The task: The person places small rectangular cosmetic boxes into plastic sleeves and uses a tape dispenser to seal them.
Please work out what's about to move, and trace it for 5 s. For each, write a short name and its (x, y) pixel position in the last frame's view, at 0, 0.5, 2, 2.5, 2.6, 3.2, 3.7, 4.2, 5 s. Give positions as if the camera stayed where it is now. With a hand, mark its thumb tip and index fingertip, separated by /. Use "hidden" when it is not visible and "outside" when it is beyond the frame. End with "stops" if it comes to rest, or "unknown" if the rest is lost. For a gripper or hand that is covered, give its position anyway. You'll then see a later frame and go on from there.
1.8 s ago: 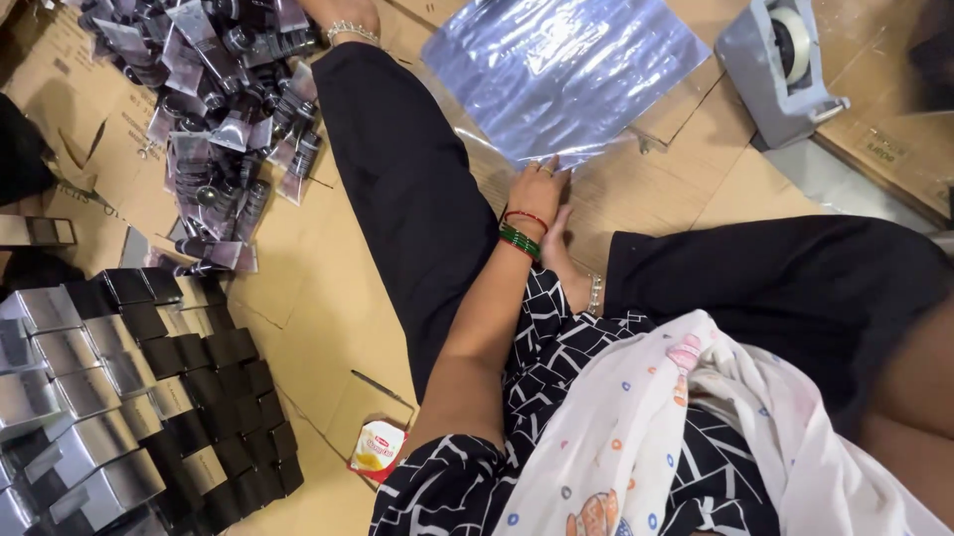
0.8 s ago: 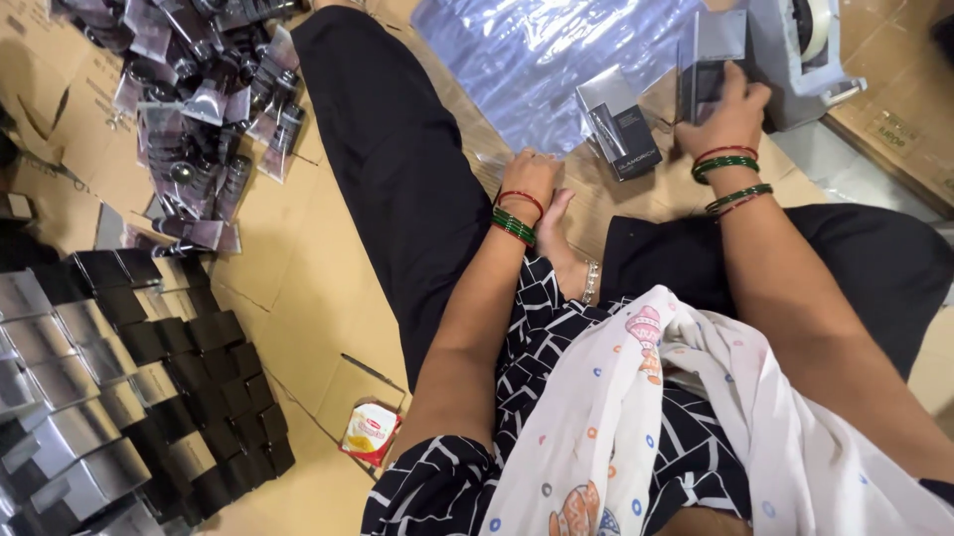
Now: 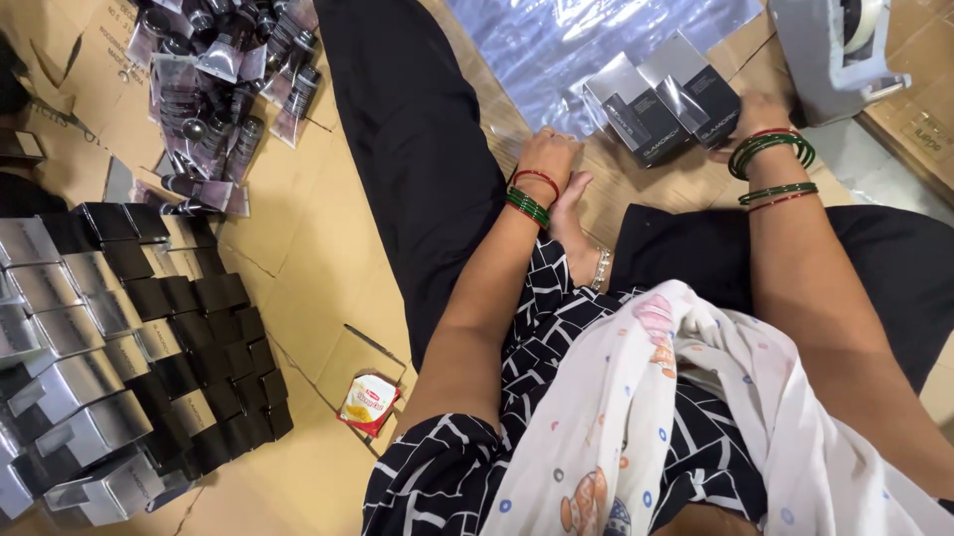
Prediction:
clear plastic sleeve: (581, 60) (579, 60) (589, 54) (634, 52) (600, 58) (624, 68) (640, 88) (630, 99) (655, 83)
silver and black cosmetic box: (634, 109) (631, 110) (628, 128) (664, 85) (628, 107) (630, 93) (651, 83) (621, 106) (643, 84)
silver and black cosmetic box: (692, 86) (676, 77) (667, 99) (710, 62) (677, 84) (667, 81) (690, 70) (665, 81) (696, 50)
left hand: (577, 159)/(573, 150) (576, 159)/(579, 146) (570, 161)/(599, 79) (603, 164)/(649, 100) (607, 168)/(654, 92) (630, 166)/(685, 111) (634, 215)/(690, 176) (657, 229)/(715, 200) (551, 111)/(541, 115)
right hand: (749, 88)/(730, 108) (646, 131)/(724, 70) (642, 175)/(668, 86) (665, 136)/(736, 54) (643, 159)/(693, 79) (642, 131)/(698, 74) (651, 132)/(731, 47) (630, 157)/(687, 66) (642, 144)/(702, 40)

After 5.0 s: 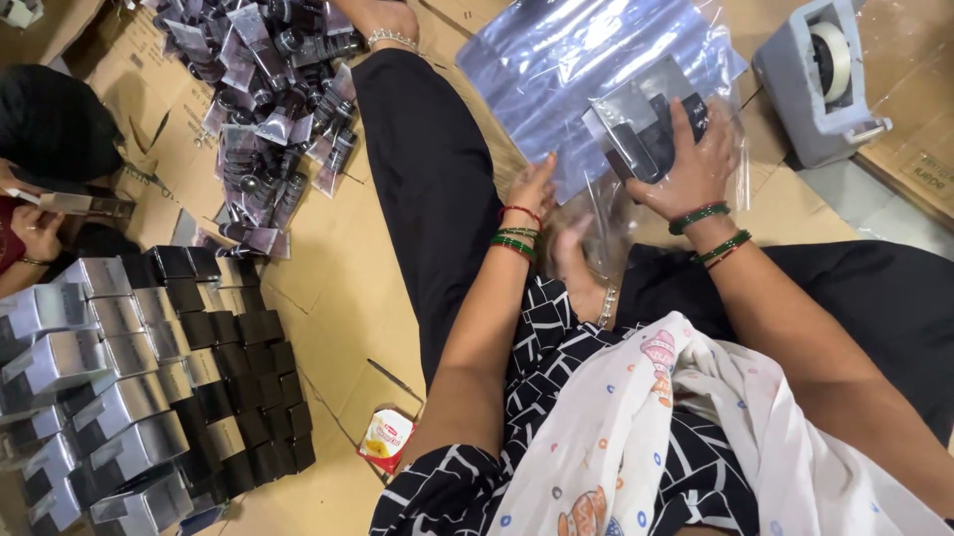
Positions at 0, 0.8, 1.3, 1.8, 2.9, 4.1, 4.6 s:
clear plastic sleeve: (641, 134) (625, 153) (629, 129) (633, 123) (633, 123) (633, 123) (601, 115)
silver and black cosmetic box: (626, 134) (642, 123) (631, 84) stops
silver and black cosmetic box: (671, 104) (685, 95) (682, 56) stops
left hand: (551, 160)/(543, 165) (533, 189)/(533, 192) (530, 173)/(530, 175) (623, 284)/(604, 274) (634, 259)/(614, 218) (634, 261)/(647, 260) (611, 255)/(633, 229)
right hand: (630, 186)/(674, 96) (639, 153)/(699, 82) (650, 155)/(712, 82) (650, 150)/(647, 164) (660, 145)/(646, 146) unknown

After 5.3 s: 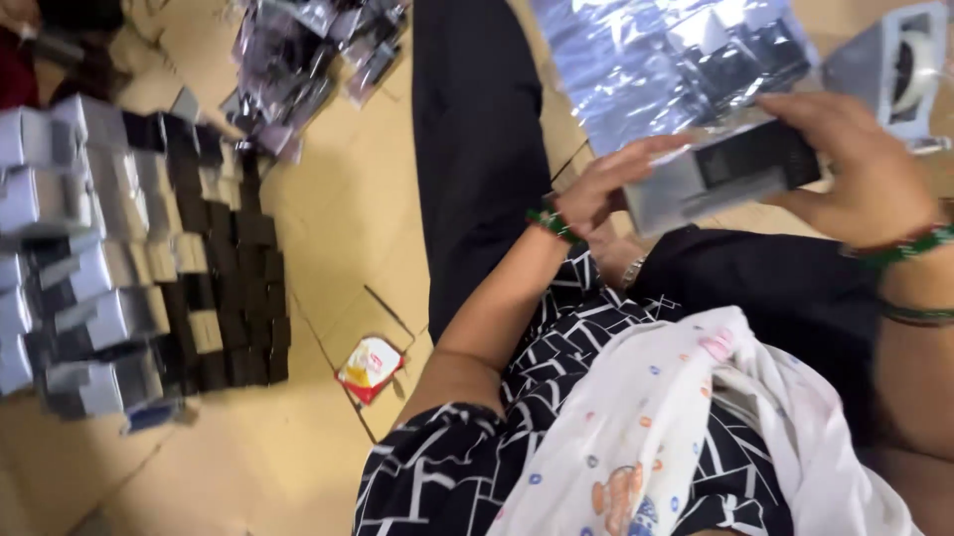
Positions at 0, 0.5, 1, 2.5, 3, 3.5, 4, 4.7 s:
clear plastic sleeve: (708, 82) (708, 82) (708, 82) (708, 82) (737, 77) (751, 81) (743, 76) (731, 83)
silver and black cosmetic box: (723, 174) (742, 195) (923, 115) (918, 114) (908, 117) (832, 210) (764, 174) (729, 129)
left hand: (647, 163)/(683, 139) (678, 190)/(693, 134) (737, 220)/(766, 149) (742, 161)/(793, 123) (720, 175)/(736, 167) (696, 184)/(726, 136) (692, 183)/(722, 139) (717, 193)/(753, 149)
right hand: (769, 197)/(775, 107) (851, 160)/(759, 183) (875, 164)/outside (911, 151)/(904, 126) (907, 159)/(922, 128) (865, 243)/(866, 192) (762, 216)/(785, 168) (739, 170)/(761, 135)

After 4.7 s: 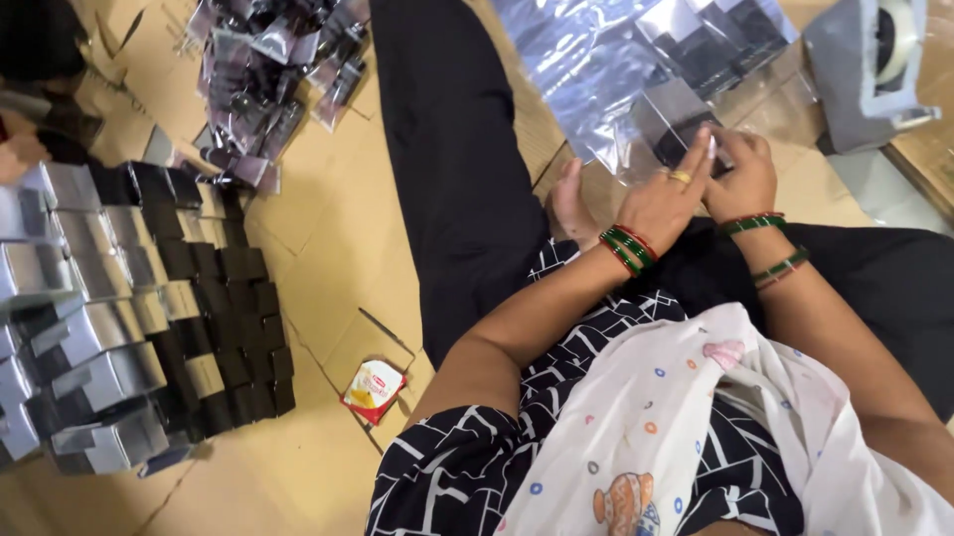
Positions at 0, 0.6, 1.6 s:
clear plastic sleeve: (678, 82) (647, 87) (663, 71)
silver and black cosmetic box: (681, 128) (631, 97) (628, 65)
left hand: (678, 191)/(706, 145) (669, 227)/(695, 189) (664, 252)/(665, 233)
right hand: (697, 166)/(713, 129) (625, 139)/(648, 98) (757, 159)/(764, 151)

